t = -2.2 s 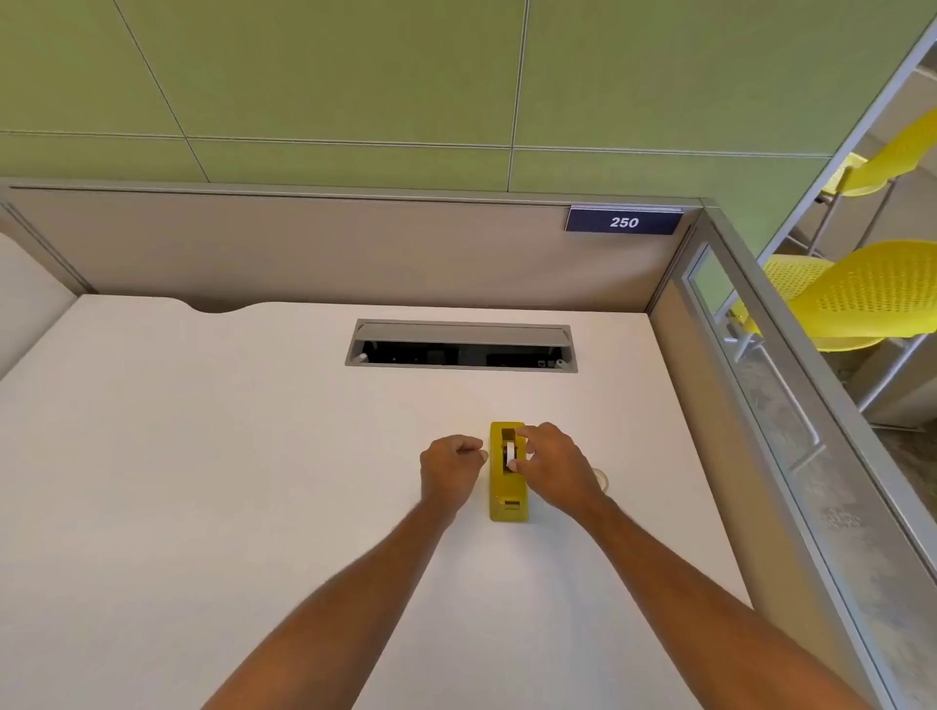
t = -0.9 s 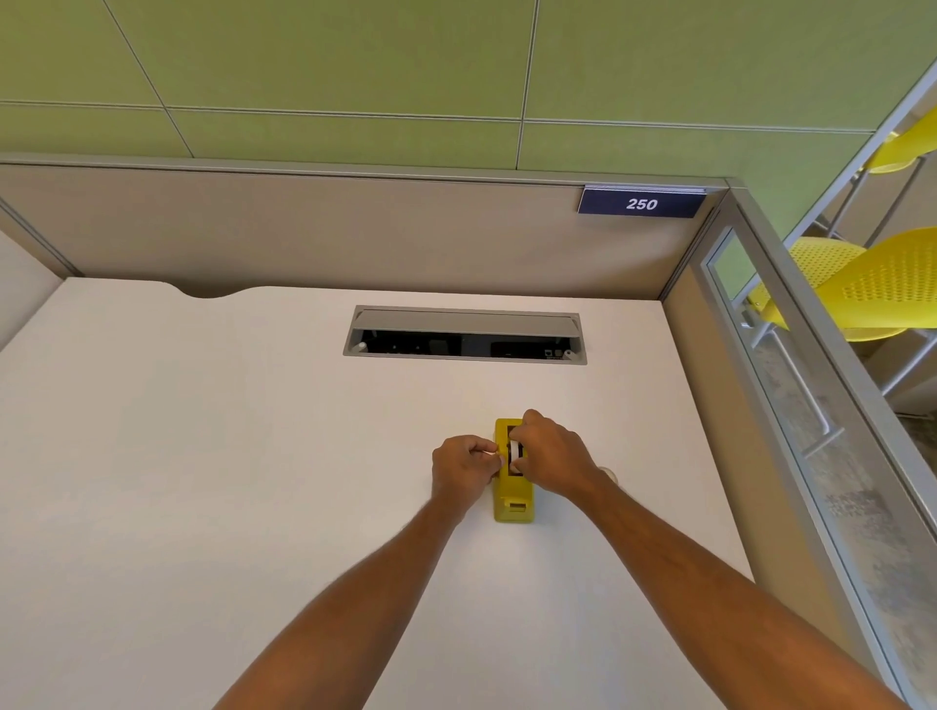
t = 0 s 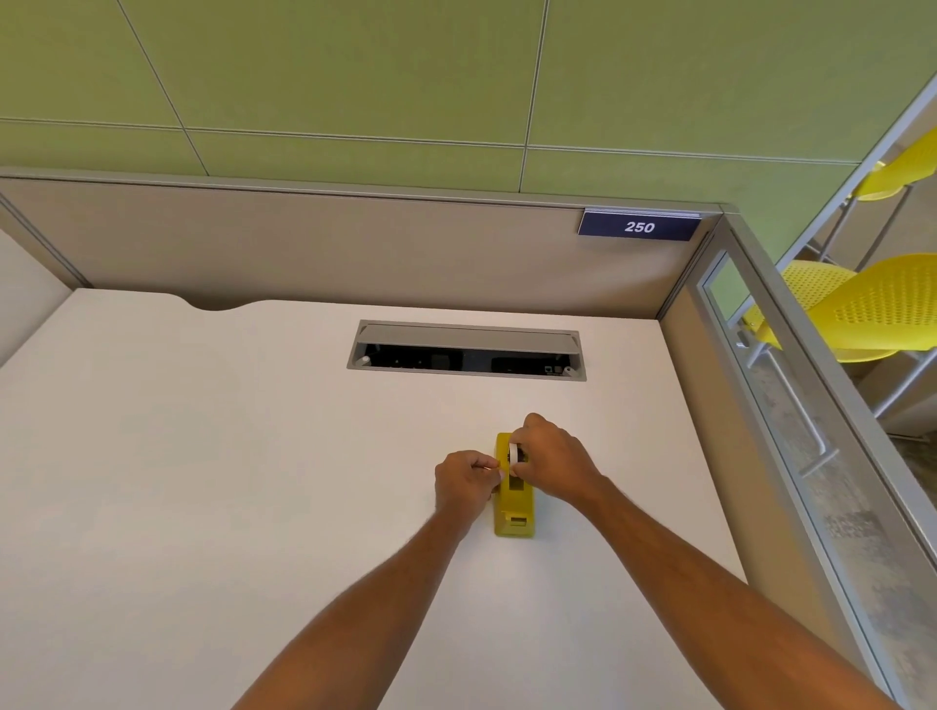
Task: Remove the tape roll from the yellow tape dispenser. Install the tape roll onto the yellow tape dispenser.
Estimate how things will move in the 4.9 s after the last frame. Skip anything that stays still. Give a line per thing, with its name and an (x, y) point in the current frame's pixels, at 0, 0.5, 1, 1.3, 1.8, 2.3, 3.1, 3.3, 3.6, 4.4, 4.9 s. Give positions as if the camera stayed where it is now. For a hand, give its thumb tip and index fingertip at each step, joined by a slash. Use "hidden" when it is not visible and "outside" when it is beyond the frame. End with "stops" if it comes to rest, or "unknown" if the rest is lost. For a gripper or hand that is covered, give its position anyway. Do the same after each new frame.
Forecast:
white tape roll: (514, 454) (516, 460) (517, 477) (518, 489) (518, 496) (522, 497) (591, 448) (600, 443) (591, 447) (595, 455) (595, 455)
clear tape roll: (607, 497) (607, 497) (607, 497) (607, 497) (607, 497) (607, 497) (607, 497) (607, 497) (607, 497) (598, 494) (585, 502)
black tape spindle: (520, 455) (512, 461) (513, 479) (525, 492) (524, 499) (526, 501) (510, 486) (508, 485) (505, 488) (506, 494) (499, 511)
left hand: (497, 474)/(498, 473) (500, 471)/(508, 471) (508, 480)/(517, 480) (508, 492)/(525, 489) (511, 516)/(527, 493) (509, 507)/(524, 491) (507, 502)/(509, 481) (504, 500)/(508, 479) (501, 501)/(503, 482) (503, 508)/(504, 488) (496, 525)/(497, 504)
right hand: (509, 464)/(519, 457) (518, 476)/(520, 466) (519, 499)/(514, 475) (517, 513)/(514, 476) (519, 522)/(513, 479) (519, 521)/(525, 497) (587, 463)/(586, 437) (602, 456)/(596, 435) (600, 454)/(590, 437) (585, 504)/(593, 479) (579, 516)/(578, 491)

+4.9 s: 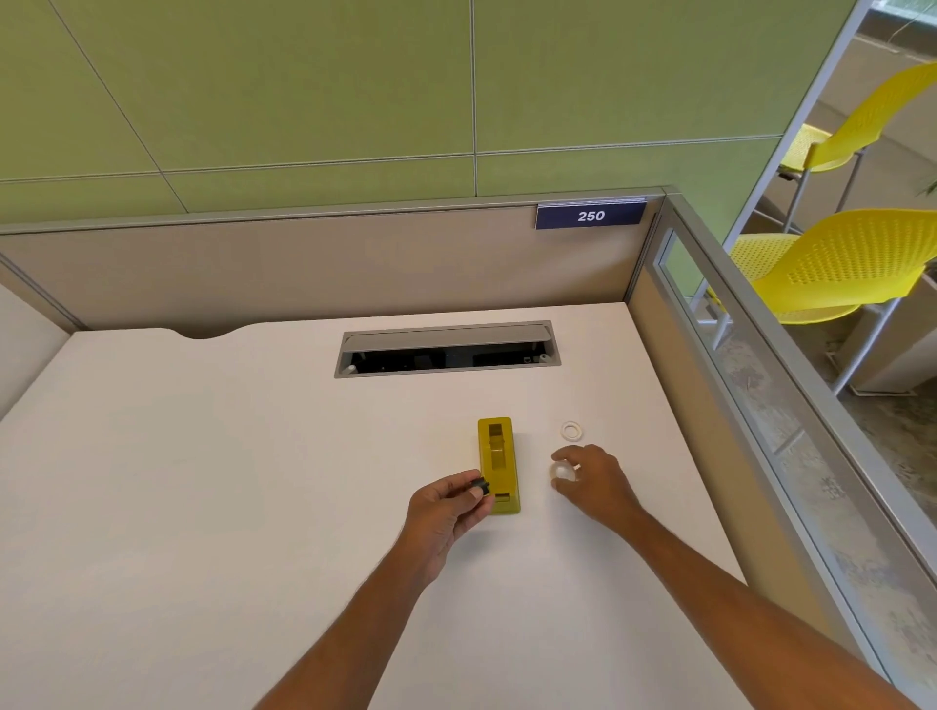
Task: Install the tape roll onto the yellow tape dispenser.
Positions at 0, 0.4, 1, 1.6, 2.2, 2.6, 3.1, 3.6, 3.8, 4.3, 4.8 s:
clear tape roll: (562, 471) (519, 481) (502, 491) (495, 491) (498, 477) (497, 455) (500, 442) stops
black tape spindle: (480, 486) (494, 489) (493, 492) (489, 493) (492, 477) (492, 456) (496, 442) stops
left hand: (479, 499)/(478, 481) (490, 499)/(490, 482) (491, 497)/(493, 478) (495, 493)/(491, 480) (489, 482)/(487, 467) (489, 468)/(486, 453) (478, 464)/(474, 458) (471, 463)/(468, 458) (470, 462)/(468, 458) (469, 456)/(468, 453) (477, 443)/(473, 440)
right hand: (557, 484)/(555, 462) (514, 493)/(513, 466) (500, 503)/(496, 468) (490, 490)/(491, 468) (494, 495)/(492, 460) (501, 478)/(491, 442) (499, 462)/(494, 428) (494, 456)/(492, 425) (497, 456)/(490, 428) (496, 452)/(496, 423) (493, 462)/(494, 424)

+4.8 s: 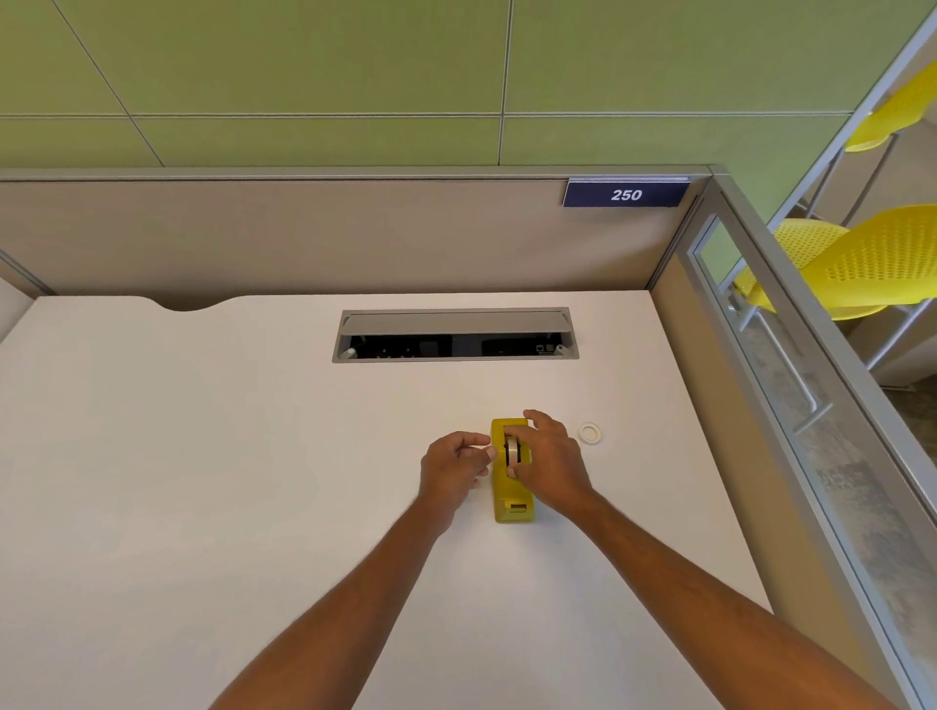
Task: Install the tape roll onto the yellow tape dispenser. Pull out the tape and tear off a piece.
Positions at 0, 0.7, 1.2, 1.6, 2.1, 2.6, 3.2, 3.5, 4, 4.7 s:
left hand: (493, 450)/(488, 444) (511, 446)/(508, 451) (514, 439)/(512, 441) stops
right hand: (509, 469)/(511, 426) (513, 452)/(522, 462) (515, 452)/(521, 467) (513, 453)/(520, 468) (514, 454)/(523, 467) (515, 449)/(525, 462) stops

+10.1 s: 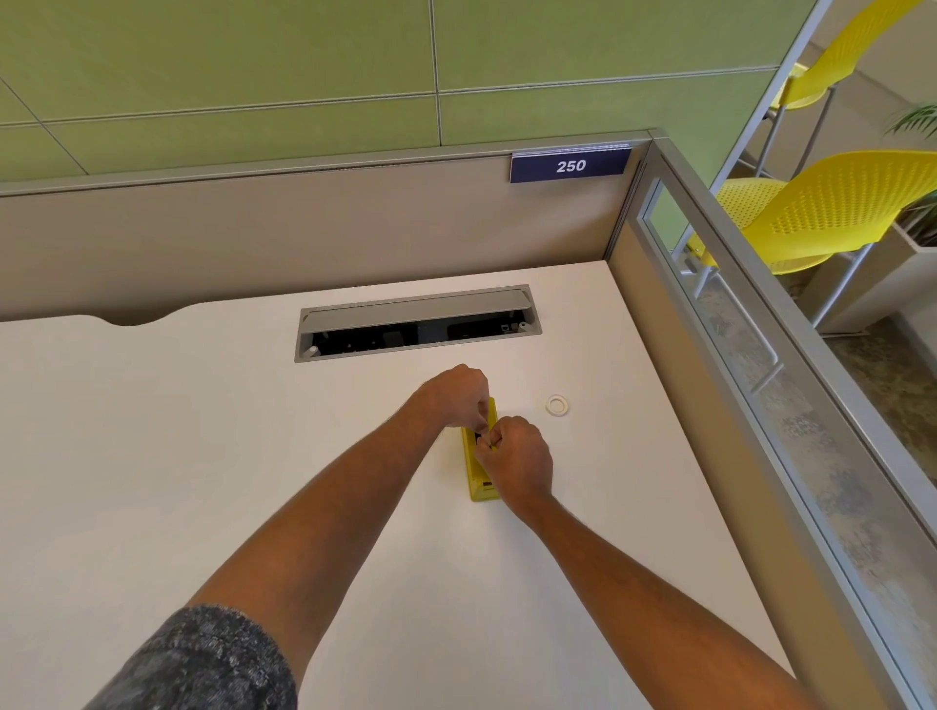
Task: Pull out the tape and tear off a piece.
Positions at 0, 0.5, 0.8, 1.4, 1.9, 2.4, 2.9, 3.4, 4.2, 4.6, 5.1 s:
left hand: (481, 424)/(474, 419) (481, 418)/(479, 412) (481, 417)/(476, 416) (483, 419)/(476, 419) (481, 422)/(476, 422) (482, 423)/(473, 424) (483, 414)/(476, 412) (485, 428)/(479, 429) (472, 442)/(467, 453) (481, 462)/(478, 472) (480, 493)/(489, 475)
right hand: (483, 434)/(493, 447) (482, 434)/(492, 445) (484, 437)/(492, 446) (480, 435)/(492, 447) (483, 438)/(493, 449) (483, 436)/(493, 450) (483, 439)/(494, 447) (497, 449)/(498, 452) (495, 455)/(490, 465) (481, 450)/(489, 470) (488, 465)/(488, 472)

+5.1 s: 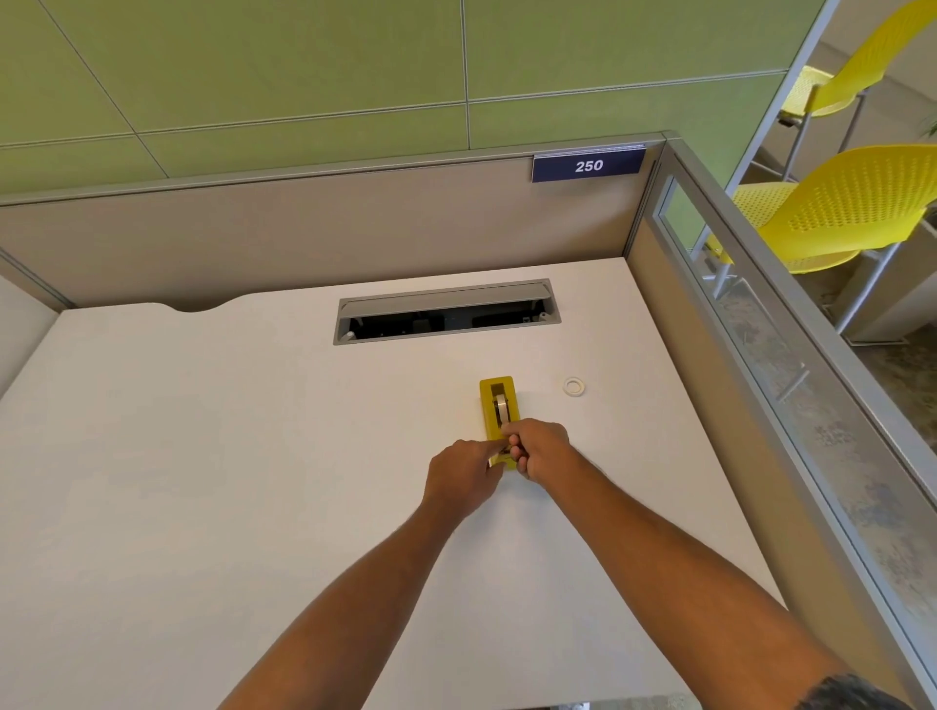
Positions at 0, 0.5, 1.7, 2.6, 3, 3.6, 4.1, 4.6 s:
left hand: (499, 455)/(508, 442) (503, 460)/(510, 450) (494, 462)/(498, 456) stops
right hand: (507, 433)/(507, 439) (512, 443)/(512, 451) (503, 458)/(513, 463) (502, 464)/(509, 471) (502, 466)/(508, 472) (506, 471)/(507, 474) (504, 473)/(503, 476) (506, 486)/(506, 489)

